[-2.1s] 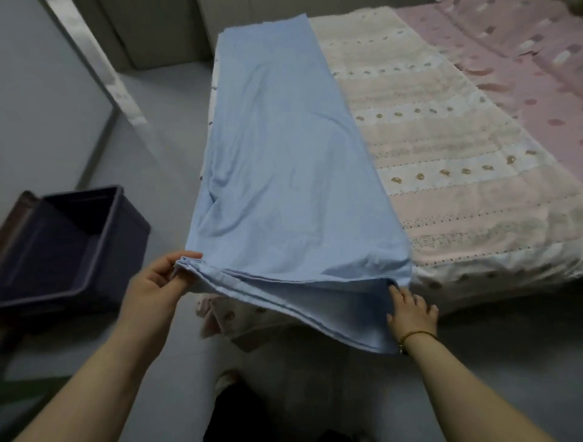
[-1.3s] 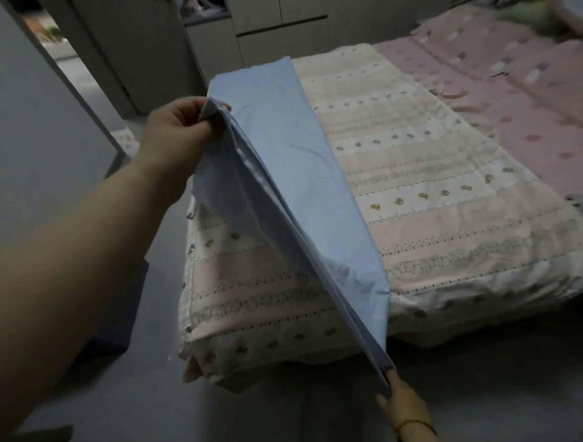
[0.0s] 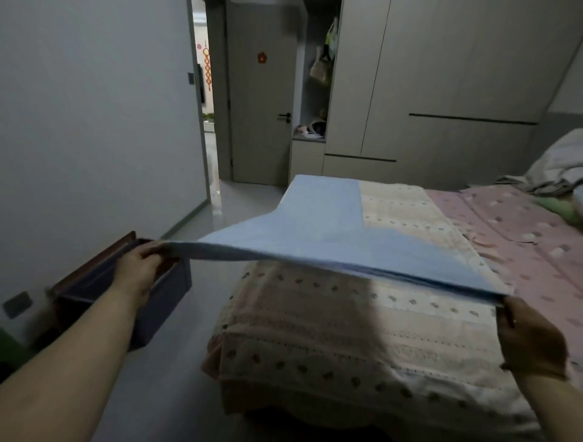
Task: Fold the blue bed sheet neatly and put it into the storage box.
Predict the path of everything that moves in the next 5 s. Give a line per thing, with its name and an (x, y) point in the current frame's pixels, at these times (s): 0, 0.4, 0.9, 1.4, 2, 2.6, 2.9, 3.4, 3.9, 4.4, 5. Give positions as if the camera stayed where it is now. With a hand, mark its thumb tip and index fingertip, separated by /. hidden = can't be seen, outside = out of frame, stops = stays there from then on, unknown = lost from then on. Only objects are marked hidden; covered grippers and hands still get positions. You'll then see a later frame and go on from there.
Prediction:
light blue bed sheet: (323, 230) (313, 292) (315, 284) (321, 269) (312, 279) (310, 281) (309, 278) (307, 260) (314, 230) (318, 229) (313, 240)
left hand: (164, 256)/(174, 241) (162, 352)/(167, 338) (173, 344)/(175, 332) (225, 293)/(218, 292) (248, 297)/(239, 301) (234, 329)/(227, 336) (234, 347)/(227, 353) (229, 325)/(231, 323) (242, 266)/(243, 265) (253, 238)/(257, 238) (289, 301)/(300, 287)
right hand: (493, 296)/(496, 310) (486, 403)/(474, 399) (473, 395)/(468, 393) (407, 328)/(406, 332) (380, 324)/(384, 331) (381, 337)/(390, 342) (384, 372)/(387, 382) (400, 350)/(410, 352) (399, 288)/(402, 288) (382, 256)/(379, 253) (322, 310)/(316, 294)

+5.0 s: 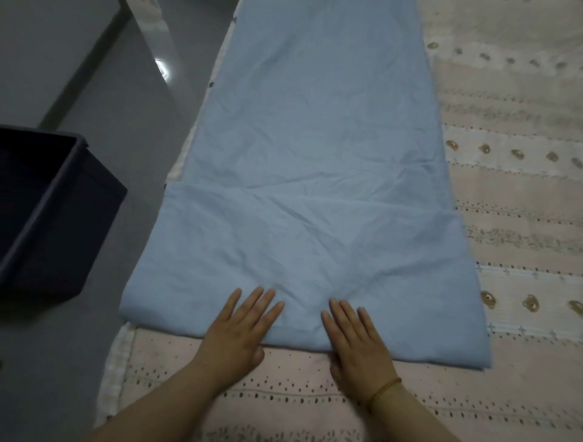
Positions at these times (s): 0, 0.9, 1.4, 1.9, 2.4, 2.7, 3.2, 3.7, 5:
light blue bed sheet: (314, 182) (325, 231) (348, 299) (325, 141) (329, 122) (329, 128) (330, 134) (334, 133) (340, 235)
left hand: (255, 344)/(281, 292) (172, 353)/(181, 319) outside (164, 276)/(148, 283) (227, 127)/(230, 133) (291, 174)/(288, 152) (248, 173)/(228, 154) (237, 261)/(252, 272) (196, 388)/(205, 391)
right hand: (333, 356)/(320, 303) (437, 387)/(425, 356) outside (550, 315)/(526, 318) (449, 149)/(434, 144) (369, 169)/(382, 151) (432, 204)/(449, 188) (403, 277)/(388, 282) (458, 412)/(453, 414)

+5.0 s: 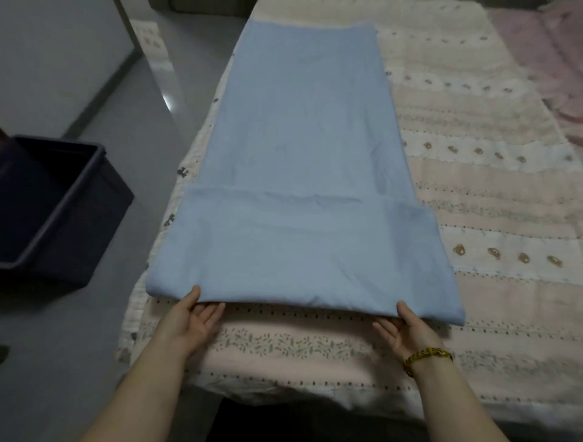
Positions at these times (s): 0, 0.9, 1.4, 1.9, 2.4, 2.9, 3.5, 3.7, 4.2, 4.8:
light blue bed sheet: (305, 178) (305, 111) (305, 130) (304, 117) (299, 123) (293, 189) (293, 196) (291, 202) (294, 139) (300, 140)
left hand: (208, 283)/(214, 282) (218, 76)/(223, 88) (278, 161)/(269, 163) (276, 201)/(278, 177) (265, 177)/(276, 157) (234, 292)/(250, 268) (191, 291)/(200, 290) (174, 302)/(190, 301) (205, 137)/(219, 135) (254, 160)/(245, 155)
right hand: (392, 302)/(387, 299) (396, 86)/(391, 98) (312, 159)/(325, 149) (322, 208)/(319, 180) (342, 192)/(339, 187) (338, 280)/(331, 272) (373, 315)/(371, 302) (382, 335)/(376, 319) (400, 167)/(388, 173) (329, 173)/(338, 158)

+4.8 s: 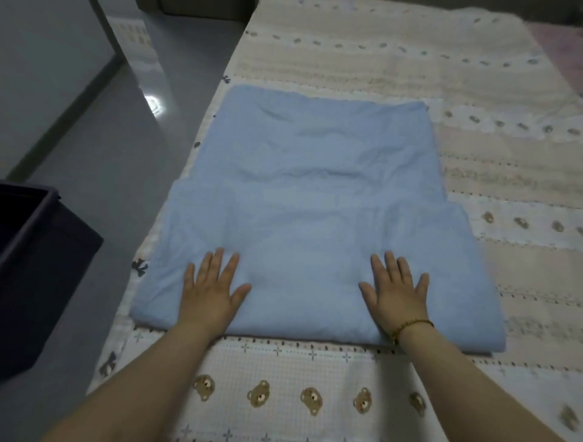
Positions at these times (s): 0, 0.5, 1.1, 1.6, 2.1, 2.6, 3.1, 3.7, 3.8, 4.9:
light blue bed sheet: (317, 223) (320, 224) (320, 262) (331, 418) outside (343, 316) (323, 284) (329, 286) (328, 284) (342, 348)
left hand: (246, 289)/(234, 244) (229, 331)/(227, 293) (200, 339)/(223, 297) outside outside (205, 197)/(212, 195) (283, 258)/(263, 253) (202, 296)/(149, 272) (201, 296)/(151, 276) (164, 387)/(135, 413)
right hand: (361, 278)/(373, 249) (367, 361)/(375, 311) (411, 364)/(403, 324) outside outside (501, 241)/(462, 238) (344, 280)/(359, 245) (464, 323)/(512, 327) (471, 330)/(504, 335) (529, 413)/(545, 390)

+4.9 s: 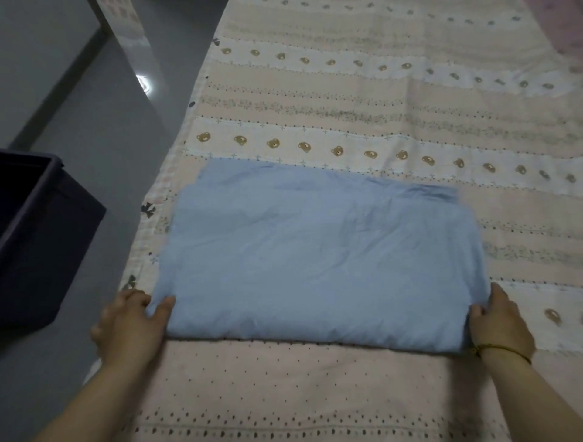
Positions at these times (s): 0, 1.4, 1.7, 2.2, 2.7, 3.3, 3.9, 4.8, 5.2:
light blue bed sheet: (323, 260) (300, 258) (314, 266) (318, 272) (317, 273) (325, 272) (391, 272) stops
left hand: (179, 287)/(157, 312) (235, 178)/(235, 181) (232, 221)/(223, 220) (236, 218)/(225, 215) (220, 212)/(203, 196) (238, 207)/(223, 209) (328, 196)/(327, 202) (346, 220)/(347, 192) (329, 214)/(320, 183)
right hand: (473, 303)/(488, 288) (319, 197)/(322, 171) (314, 217)/(309, 202) (399, 204)/(406, 201) (243, 232)/(258, 220) (239, 236)/(256, 207) (338, 271)/(337, 256) (338, 274)/(340, 277) (342, 240)/(351, 210)

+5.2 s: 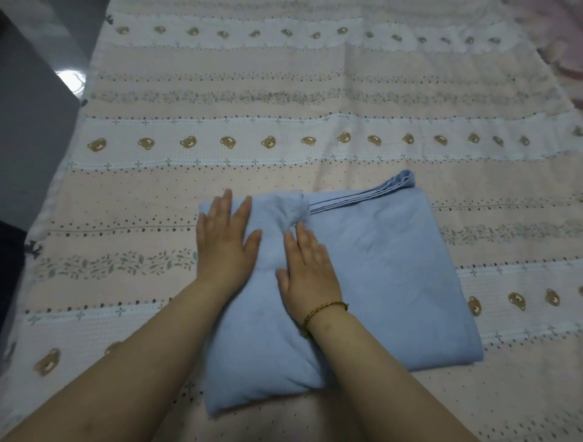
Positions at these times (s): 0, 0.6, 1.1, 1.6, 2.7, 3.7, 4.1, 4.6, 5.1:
light blue bed sheet: (337, 287) (285, 310) (303, 306) (353, 287) (352, 283) hidden hidden outside outside
left hand: (258, 225)/(243, 188) (174, 316)/(151, 287) (237, 261)/(208, 244) (355, 230)/(325, 192) (325, 308)/(312, 280) unknown
right hand: (275, 256)/(284, 216) (220, 300)/(241, 245) (257, 269)/(247, 262) (403, 294)/(399, 249) (386, 285)/(374, 268) unknown

